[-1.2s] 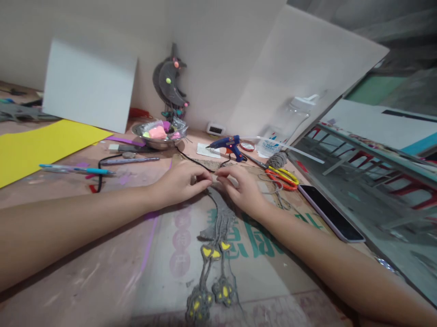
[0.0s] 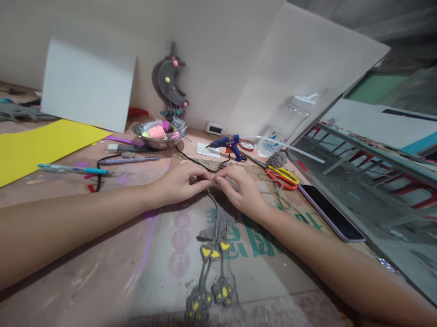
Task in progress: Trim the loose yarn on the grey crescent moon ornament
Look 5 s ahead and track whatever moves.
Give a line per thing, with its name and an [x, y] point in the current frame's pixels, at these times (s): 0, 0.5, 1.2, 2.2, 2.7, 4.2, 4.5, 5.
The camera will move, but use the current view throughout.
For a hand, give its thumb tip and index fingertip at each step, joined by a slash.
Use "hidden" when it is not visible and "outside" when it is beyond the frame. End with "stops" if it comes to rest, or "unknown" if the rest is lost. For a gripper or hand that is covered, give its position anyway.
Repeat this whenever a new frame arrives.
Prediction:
right hand: [218, 179]/[215, 180] [220, 186]/[211, 186] [216, 181]/[216, 183] [216, 180]/[215, 182] [216, 178]/[214, 184] [221, 184]/[214, 183] [215, 184]/[213, 180] [210, 190]/[208, 190]

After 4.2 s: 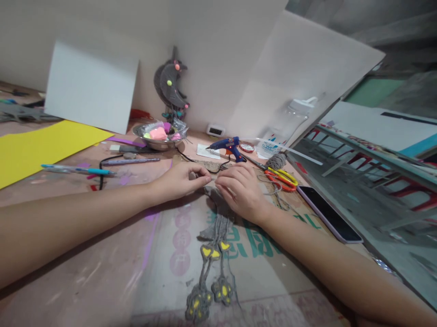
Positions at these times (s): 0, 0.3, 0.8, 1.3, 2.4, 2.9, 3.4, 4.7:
grey yarn crescent moon ornament with yellow hearts and paws: [223, 222] [223, 223] [222, 222] [221, 223] [222, 223] [221, 223] [221, 223] [224, 213]
right hand: [221, 185]/[214, 184] [216, 185]/[213, 181] [210, 191]/[208, 191] [209, 192]/[207, 193] [216, 191]/[205, 190] [212, 193]/[205, 192] [213, 191]/[208, 185] [222, 179]/[223, 187]

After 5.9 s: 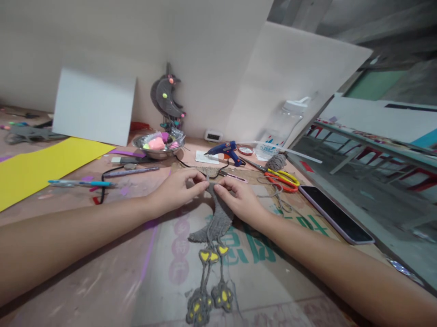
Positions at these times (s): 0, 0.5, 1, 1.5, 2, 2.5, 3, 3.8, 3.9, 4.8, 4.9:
grey yarn crescent moon ornament with yellow hearts and paws: [221, 219] [220, 218] [220, 218] [220, 216] [221, 214] [221, 211] [220, 211] [218, 214] [218, 214] [215, 211] [215, 211]
small metal thread snips: [235, 177] [235, 177] [235, 177] [235, 177] [233, 177] [231, 176] [230, 176] [240, 175] [239, 173] [220, 183] [220, 183]
left hand: [207, 183]/[205, 189] [201, 169]/[204, 181] [193, 162]/[188, 179] [201, 165]/[201, 172] [195, 171]/[196, 176] [204, 177]/[205, 187] stops
right hand: [216, 187]/[217, 194] [217, 185]/[218, 194] [217, 185]/[218, 193] [217, 184]/[218, 192] [220, 181]/[221, 190] [221, 179]/[220, 187] [237, 175]/[235, 172] [231, 173]/[223, 169] [231, 176]/[222, 168] [225, 186]/[221, 175] [225, 186]/[220, 175]

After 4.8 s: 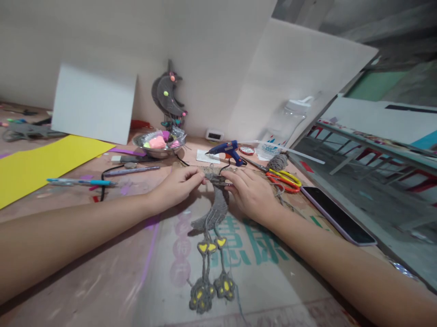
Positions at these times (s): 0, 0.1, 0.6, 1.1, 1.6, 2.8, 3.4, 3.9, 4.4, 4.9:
small metal thread snips: [222, 183] [222, 183] [221, 183] [220, 182] [229, 182] [236, 175] [235, 177] [234, 178] [233, 179] [230, 184]
left hand: [204, 175]/[204, 186] [205, 176]/[204, 187] [206, 177]/[205, 188] [207, 177]/[204, 189] [205, 176]/[203, 187] [198, 164]/[194, 173] [195, 164]/[197, 162] [197, 170]/[199, 162] [197, 169]/[202, 162] [207, 179]/[205, 187]
right hand: [227, 186]/[222, 174] [227, 186]/[222, 175] [227, 185]/[221, 176] [227, 187]/[221, 178] [228, 186]/[224, 173] [228, 178]/[233, 188] [226, 181]/[233, 190] [225, 181]/[230, 190] [224, 182]/[231, 191] [220, 186]/[225, 195]

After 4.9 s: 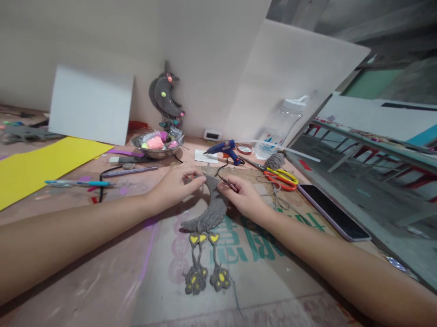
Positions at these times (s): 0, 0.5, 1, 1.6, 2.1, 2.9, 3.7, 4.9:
small metal thread snips: [227, 183] [228, 181] [227, 182] [225, 183] [225, 183] [225, 184] [228, 180] [216, 184]
right hand: [218, 185]/[223, 194] [219, 184]/[225, 192] [217, 185]/[222, 193] [217, 186]/[223, 194] [216, 186]/[221, 194] [216, 187]/[222, 195] [219, 184]/[225, 192] [222, 189]/[218, 179]

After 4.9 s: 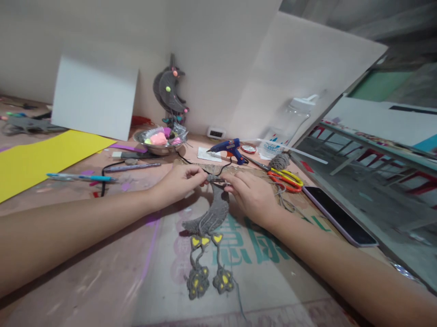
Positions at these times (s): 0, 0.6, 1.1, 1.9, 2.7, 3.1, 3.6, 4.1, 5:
small metal thread snips: [220, 183] [220, 183] [220, 183] [218, 183] [222, 183] [234, 180] [232, 183] stops
left hand: [208, 175]/[205, 187] [209, 176]/[205, 187] [208, 175]/[205, 187] [210, 176]/[205, 188] [207, 175]/[205, 187] [208, 173]/[206, 185] [213, 176]/[210, 184] [212, 177]/[207, 186] [199, 159]/[195, 167]
right hand: [226, 188]/[223, 178] [226, 189]/[222, 179] [226, 189]/[223, 177] [225, 190]/[222, 180] [227, 188]/[224, 178] [226, 186]/[226, 175] [224, 185]/[231, 195] stops

